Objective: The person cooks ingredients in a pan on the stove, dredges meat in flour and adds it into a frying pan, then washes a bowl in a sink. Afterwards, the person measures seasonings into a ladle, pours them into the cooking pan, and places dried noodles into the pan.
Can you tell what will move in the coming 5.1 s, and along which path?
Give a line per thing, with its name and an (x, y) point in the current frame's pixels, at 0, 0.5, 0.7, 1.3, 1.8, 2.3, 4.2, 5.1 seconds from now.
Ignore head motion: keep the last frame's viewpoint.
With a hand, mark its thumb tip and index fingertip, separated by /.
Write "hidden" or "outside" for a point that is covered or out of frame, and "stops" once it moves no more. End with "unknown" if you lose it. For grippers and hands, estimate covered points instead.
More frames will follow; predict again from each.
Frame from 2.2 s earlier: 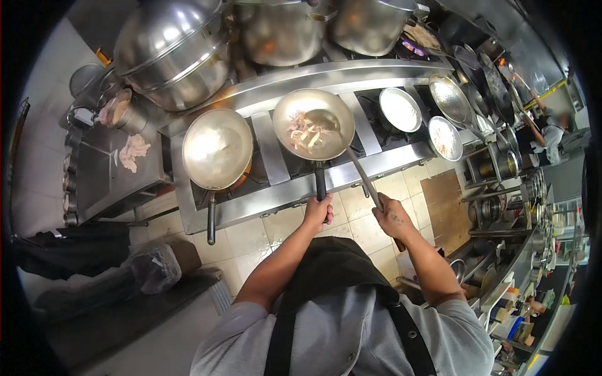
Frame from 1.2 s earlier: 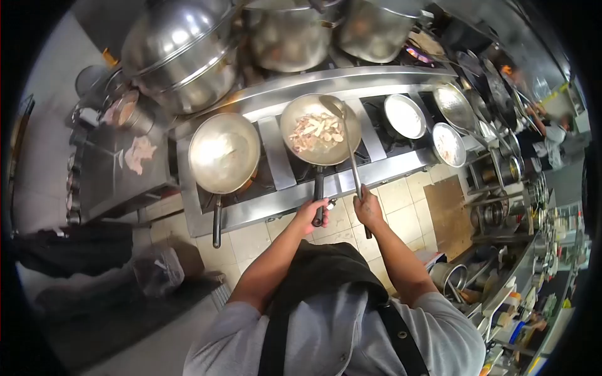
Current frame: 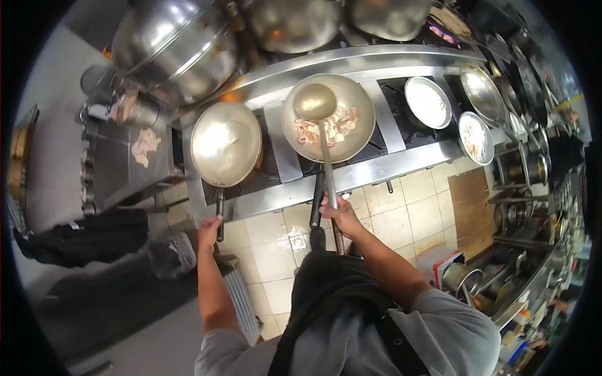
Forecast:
steel pan with sliced meat: (328, 119) (328, 119) (328, 119) (328, 119) (328, 118) (248, 138) (241, 138) (206, 164)
empty steel wok with black handle: (226, 144) (225, 149) (238, 123) (345, 99) (197, 194) (141, 167) (336, 111) (336, 111)
long steel ladle with wooden grip: (326, 158) (340, 149) (371, 149) (390, 155) (235, 229) (176, 217) (353, 148) (351, 148)
left hand: (219, 214)/(216, 220) (258, 219)/(255, 219) (266, 217)/(262, 216) (358, 221)/(353, 217) (243, 277)/(239, 277) (172, 261)/(170, 259) (328, 196)/(340, 200) (247, 207)/(249, 212)
right hand: (322, 207)/(324, 202) (357, 213)/(358, 206) (375, 224)/(377, 215) (406, 239)/(408, 230) (300, 200)/(306, 200) (261, 221)/(271, 214) (381, 235)/(382, 239) (365, 188)/(355, 196)

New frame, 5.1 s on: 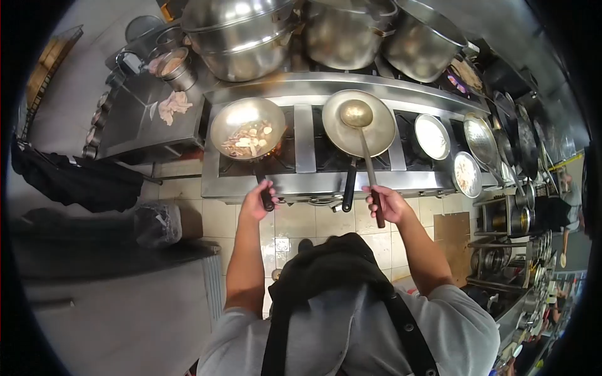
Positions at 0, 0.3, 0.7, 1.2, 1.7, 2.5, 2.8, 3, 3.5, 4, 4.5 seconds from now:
steel pan with sliced meat: (247, 130) (246, 134) (290, 111) (448, 74) (468, 74) (467, 69) (459, 70) (450, 81) (460, 77) (472, 71) (469, 70)
long steel ladle with wooden grip: (366, 155) (377, 149) (436, 113) (473, 42) (465, 38) (482, 36) (484, 70) (465, 102) (482, 88) (475, 59) (467, 37)
left hand: (270, 180)/(269, 185) (271, 183)/(265, 188) (288, 200)/(285, 199) (432, 157)/(430, 154) (462, 141)/(459, 138) (470, 123)/(467, 125) (460, 124)/(457, 127) (451, 136)/(446, 138) (459, 132)/(455, 131) (474, 125)/(473, 123) (474, 123)/(471, 122)
right hand: (376, 182)/(367, 189) (386, 200)/(390, 200) (451, 172)/(443, 164) (507, 69)/(508, 74) (489, 56)/(489, 60) (524, 52)/(509, 48) (527, 95)/(518, 92) (504, 140)/(500, 141) (523, 142)/(517, 136) (486, 55)/(488, 58) (505, 41)/(493, 41)

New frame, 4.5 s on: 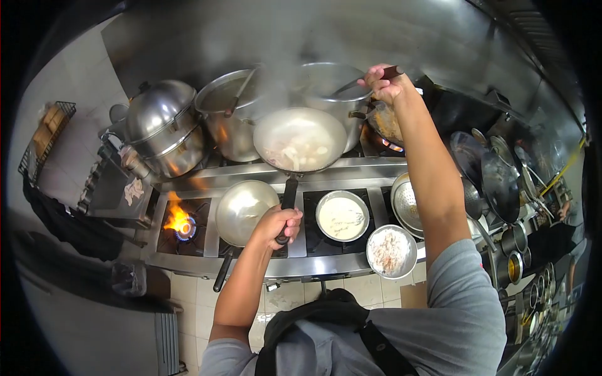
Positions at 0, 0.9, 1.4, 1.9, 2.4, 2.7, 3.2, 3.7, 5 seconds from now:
steel pan with sliced meat: (299, 140) (278, 155) (294, 144) (301, 142) (302, 136) (302, 135) (273, 151) (184, 212) (172, 220)
long steel ladle with wooden grip: (350, 86) (294, 203) (354, 103) (347, 99) (355, 74) (361, 80) (284, 156) (203, 243) hidden
left hand: (300, 209)/(293, 210) (262, 227)/(251, 232) (287, 217)/(283, 218) (303, 214)/(298, 212) (305, 212)/(299, 212) (307, 212)/(298, 214) (255, 235)/(243, 242) (175, 287)/(173, 285) (169, 271)/(168, 269)
right hand: (373, 65)/(361, 76) (317, 264)/(321, 258) (395, 144)/(388, 146) (363, 81)/(365, 83) (381, 53)/(368, 65) (389, 60)/(374, 71) (343, 160)/(314, 173) (241, 306)/(240, 293) (177, 133)/(184, 123)

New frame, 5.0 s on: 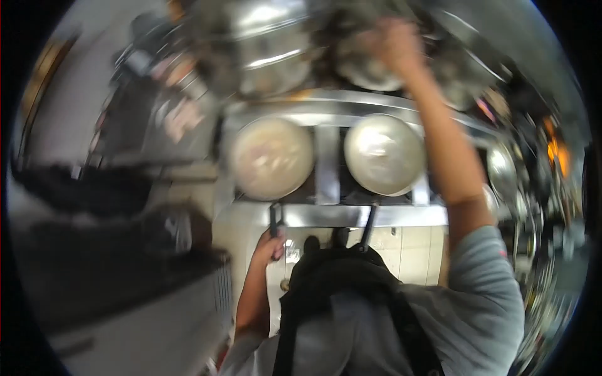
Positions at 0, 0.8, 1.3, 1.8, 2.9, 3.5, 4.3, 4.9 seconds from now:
wire mesh skimmer: hidden hidden hidden (516, 127) (505, 114) (493, 110) (496, 109) (502, 108)
left hand: (282, 236)/(278, 233) (260, 252)/(250, 248) (300, 227)/(297, 212) (400, 232)/(398, 221) (455, 255)/(444, 251) (476, 261)/(464, 259) (477, 262)/(465, 261) (478, 266)/(468, 263)
right hand: (367, 38)/(377, 29) (482, 244)/(485, 242) (506, 231)/(508, 229) (534, 145)/(540, 148) (532, 140)/(535, 147) (529, 140)/(530, 144) (531, 143)/(532, 146) (532, 148)/(533, 150)

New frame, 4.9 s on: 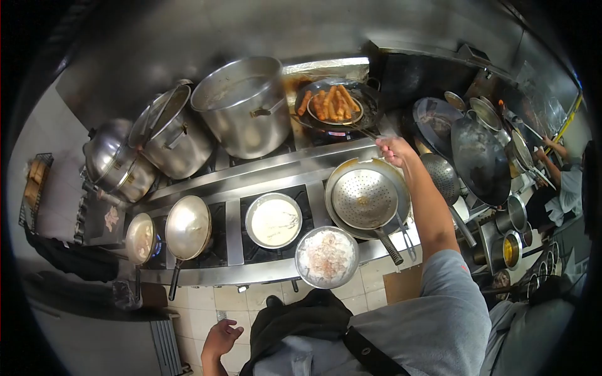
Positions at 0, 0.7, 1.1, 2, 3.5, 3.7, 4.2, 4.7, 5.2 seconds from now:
wire mesh skimmer: (340, 113) (347, 113) (337, 115) (343, 113) (364, 209) (370, 204) stops
batch of fried spring rolls: (332, 103) (337, 104) (328, 106) (334, 102) (362, 193) stops
metal bowl of floured meat: (326, 258) (326, 258) (326, 258) (326, 258) (326, 258) (326, 258) (327, 259) (272, 288) (245, 292)
left hand: (241, 328)/(234, 323) (241, 327)/(234, 323) (241, 328)/(235, 324) (240, 330)/(234, 324) (226, 325)/(228, 320) (279, 305)/(281, 300) (311, 281)/(312, 274) (249, 308)/(250, 297) (226, 312)/(226, 302)
right hand: (377, 138)/(380, 141) (372, 134)/(377, 138) (370, 133)/(374, 136) (377, 144)/(375, 144) (386, 272)/(383, 278) (394, 297)/(391, 296) (360, 278)/(362, 277) (362, 260)/(358, 260) (361, 262)/(360, 258)

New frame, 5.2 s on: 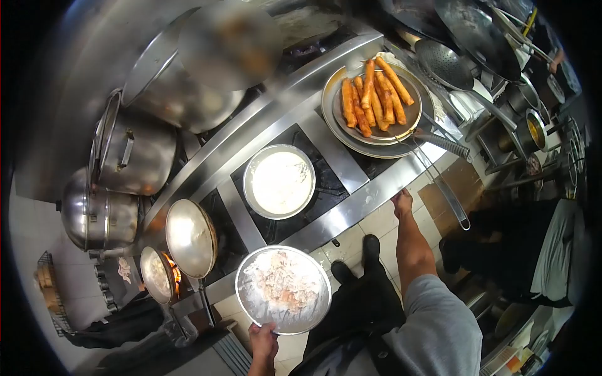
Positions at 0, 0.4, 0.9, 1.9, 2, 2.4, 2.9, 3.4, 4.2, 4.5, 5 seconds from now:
metal bowl of floured meat: (283, 290) (281, 290) (273, 290) (262, 174) (269, 143) (292, 50) (287, 82) (288, 87) (298, 37) (297, 44) (278, 95)
flour-coated meat strip: hidden hidden hidden (247, 132) (248, 102) (259, 11) (312, 31) (317, 29) stops
clump of flour-coated meat strips: hidden hidden hidden hidden hidden hidden hidden hidden outside outside (313, 7)
left hand: (273, 322)/(268, 309) (271, 321)/(266, 310) (265, 321)/(265, 311) (230, 216)/(242, 210) (233, 187)/(245, 181) (264, 78)/(271, 82) (266, 114)/(271, 117) (263, 118)/(272, 120) (275, 57)/(280, 63) (276, 67)/(281, 72) (257, 137)/(261, 133)
right hand: (397, 187)/(395, 183) (397, 187)/(397, 180) (384, 216)/(385, 221) (216, 147)/(211, 135) (218, 110)/(214, 102) outside (297, 12)/(298, 9) (271, 86)/(269, 79) outside outside outside

